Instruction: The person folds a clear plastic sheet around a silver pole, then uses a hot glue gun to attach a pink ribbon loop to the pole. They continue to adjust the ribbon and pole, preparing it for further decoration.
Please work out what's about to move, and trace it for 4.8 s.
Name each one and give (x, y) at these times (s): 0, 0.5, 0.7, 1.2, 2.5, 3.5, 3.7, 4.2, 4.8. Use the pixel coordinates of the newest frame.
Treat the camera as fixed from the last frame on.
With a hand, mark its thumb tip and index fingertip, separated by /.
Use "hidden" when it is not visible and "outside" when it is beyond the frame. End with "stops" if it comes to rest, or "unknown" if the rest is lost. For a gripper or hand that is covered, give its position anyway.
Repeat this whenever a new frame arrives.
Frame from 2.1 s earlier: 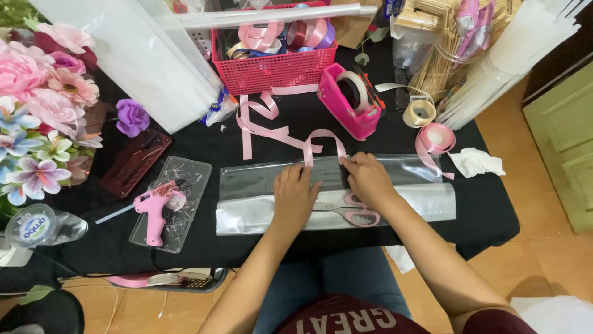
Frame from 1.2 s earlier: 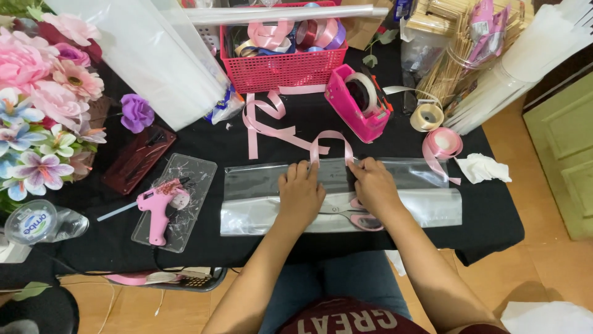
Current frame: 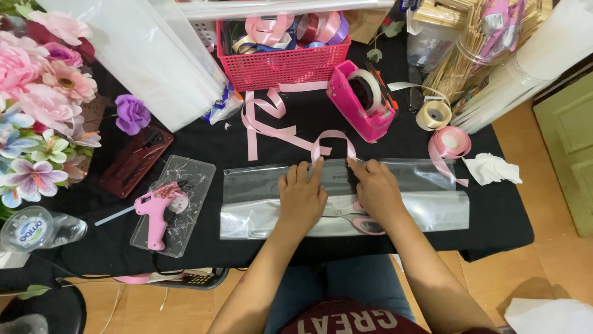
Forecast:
clear plastic sheet: (341, 198) (341, 198) (341, 198) (342, 202) (351, 202) (329, 199) (328, 201) stops
pink-handled scissors: (351, 216) (351, 216) (351, 216) (347, 216) (494, 190) (476, 196) (390, 219) (384, 223) (355, 208)
left hand: (320, 188)/(320, 161) (321, 187)/(316, 163) (321, 188)/(317, 162) (328, 214)/(325, 200) (318, 216)/(327, 210) (334, 217)/(335, 204) (342, 221)/(345, 209) (333, 243)/(330, 223) (299, 208)/(294, 207)
right hand: (364, 182)/(353, 163) (364, 181)/(354, 164) (363, 183)/(355, 161) (348, 236)/(348, 205) (495, 206)/(503, 192) (479, 212)/(486, 195) (395, 229)/(395, 215) (392, 232)/(388, 217) (361, 222)/(355, 203)

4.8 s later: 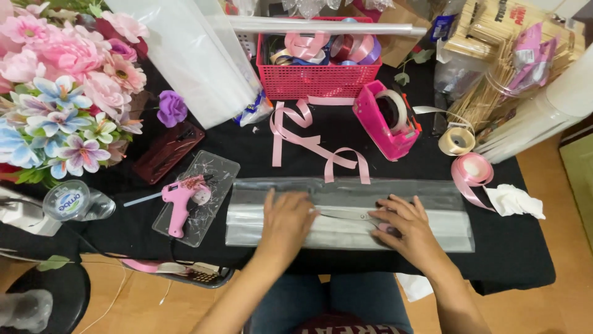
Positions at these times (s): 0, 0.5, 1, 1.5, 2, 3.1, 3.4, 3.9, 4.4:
pink ribbon strip: (311, 147) (316, 147) (322, 124) (365, 175) (328, 174) (259, 227) (241, 238) (258, 225) (271, 215)
left hand: (317, 213)/(312, 212) (305, 138)/(311, 142) (314, 120)/(307, 123) (355, 180)/(351, 180) (319, 189)/(321, 170) (244, 227)/(256, 231) (239, 252)/(253, 246) (248, 221)/(250, 211) (271, 219)/(265, 195)
right hand: (375, 235)/(371, 216) (400, 231)/(395, 218) (407, 231)/(403, 222) (375, 185)/(380, 183) (341, 189)/(335, 174) (271, 221)/(267, 229) (256, 248)/(253, 253) (265, 220)/(260, 212) (273, 210)/(271, 202)

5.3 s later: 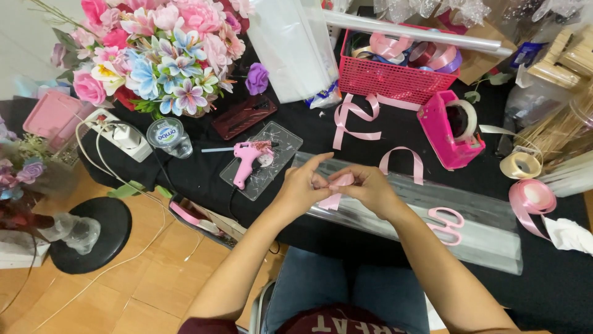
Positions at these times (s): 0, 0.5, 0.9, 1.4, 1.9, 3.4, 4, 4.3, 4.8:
pink hot glue gun: (247, 156) (247, 153) (249, 153) (238, 142) (274, 182) (282, 204) (306, 170) stops
pink ribbon strip: (337, 186) (348, 165) (340, 169) (347, 163) (335, 171) (329, 187) (342, 155) (339, 158) (335, 169)
left hand: (332, 195)/(334, 159) (254, 162)/(238, 162) (254, 170)/(239, 165) (246, 158)/(241, 161) (289, 200)/(286, 205) (295, 214)/(281, 186) (312, 185)/(301, 160) stops
right hand: (327, 188)/(328, 178) (343, 160)/(345, 163) (338, 164)/(340, 167) (345, 158)/(347, 160) (333, 164)/(335, 165) (329, 185)/(329, 180) (336, 155)/(339, 151) (337, 162)/(342, 146) (335, 164)/(336, 162)

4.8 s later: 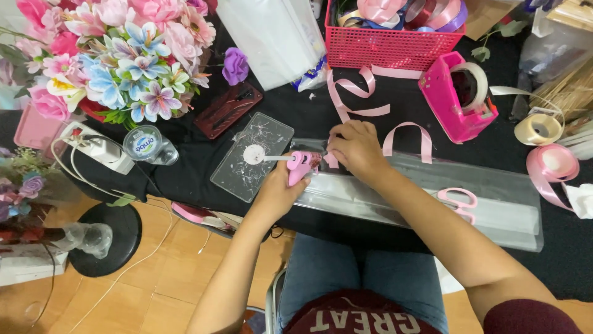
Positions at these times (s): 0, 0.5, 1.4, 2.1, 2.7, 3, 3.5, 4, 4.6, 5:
pink hot glue gun: (300, 164) (299, 164) (297, 148) (296, 151) (297, 152) (297, 152) (299, 153) (307, 164) stops
pink ribbon strip: (332, 156) (330, 150) (329, 146) (329, 145) stops
left hand: (307, 182)/(294, 157) (306, 185)/(292, 160) (305, 168)/(291, 147) (303, 173)/(288, 148) (304, 174)/(289, 151) (302, 173)/(289, 151) (307, 172)/(289, 147) (316, 181)/(301, 156) stops

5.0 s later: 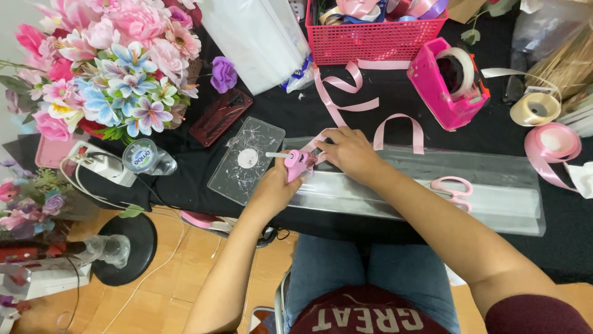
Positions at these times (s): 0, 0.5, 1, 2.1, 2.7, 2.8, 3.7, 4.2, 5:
pink hot glue gun: (296, 162) (298, 162) (301, 159) (207, 146) (229, 152) (229, 152) (230, 159) stops
left hand: (300, 179)/(290, 155) (299, 181)/(290, 159) (299, 180)/(291, 156) (220, 155)/(206, 149) (238, 159)/(215, 163) (238, 160)/(217, 165) (326, 173)/(325, 158) (327, 178)/(326, 166) (346, 179)/(320, 163)
right hand: (323, 156)/(317, 145) (323, 157)/(317, 145) (324, 157)/(317, 145) (320, 155)/(314, 143) (318, 154)/(314, 143) (320, 155)/(314, 143) (317, 157)/(311, 141) (315, 154)/(311, 142) (326, 141)/(330, 142)

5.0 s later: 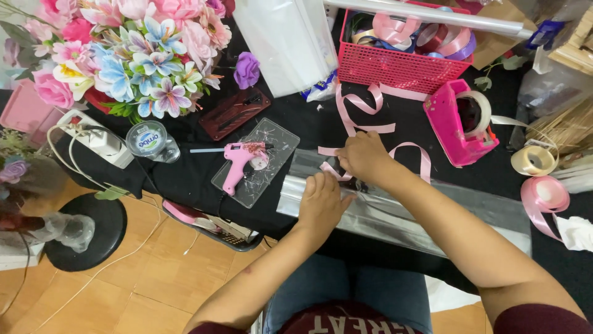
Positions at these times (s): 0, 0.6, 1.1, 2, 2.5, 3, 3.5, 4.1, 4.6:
pink ribbon strip: (337, 163) (347, 161) (345, 157) (437, 152) (420, 146) (418, 146) (416, 146) (418, 145) (422, 141)
left hand: (355, 198)/(332, 178) (338, 186)/(329, 186) (327, 177)/(329, 183) (418, 160)/(416, 152) (396, 158)/(400, 155) (390, 164)/(395, 155) (390, 168)/(394, 157) (390, 168)/(394, 158) (407, 194)/(396, 172)
right hand: (341, 157)/(342, 159) (354, 148)/(344, 154) (347, 152)/(347, 149) (451, 162)/(447, 155) (436, 166)/(437, 160) (430, 172)/(429, 159) (426, 175)/(429, 157) (425, 179)/(430, 153) (444, 193)/(432, 181)

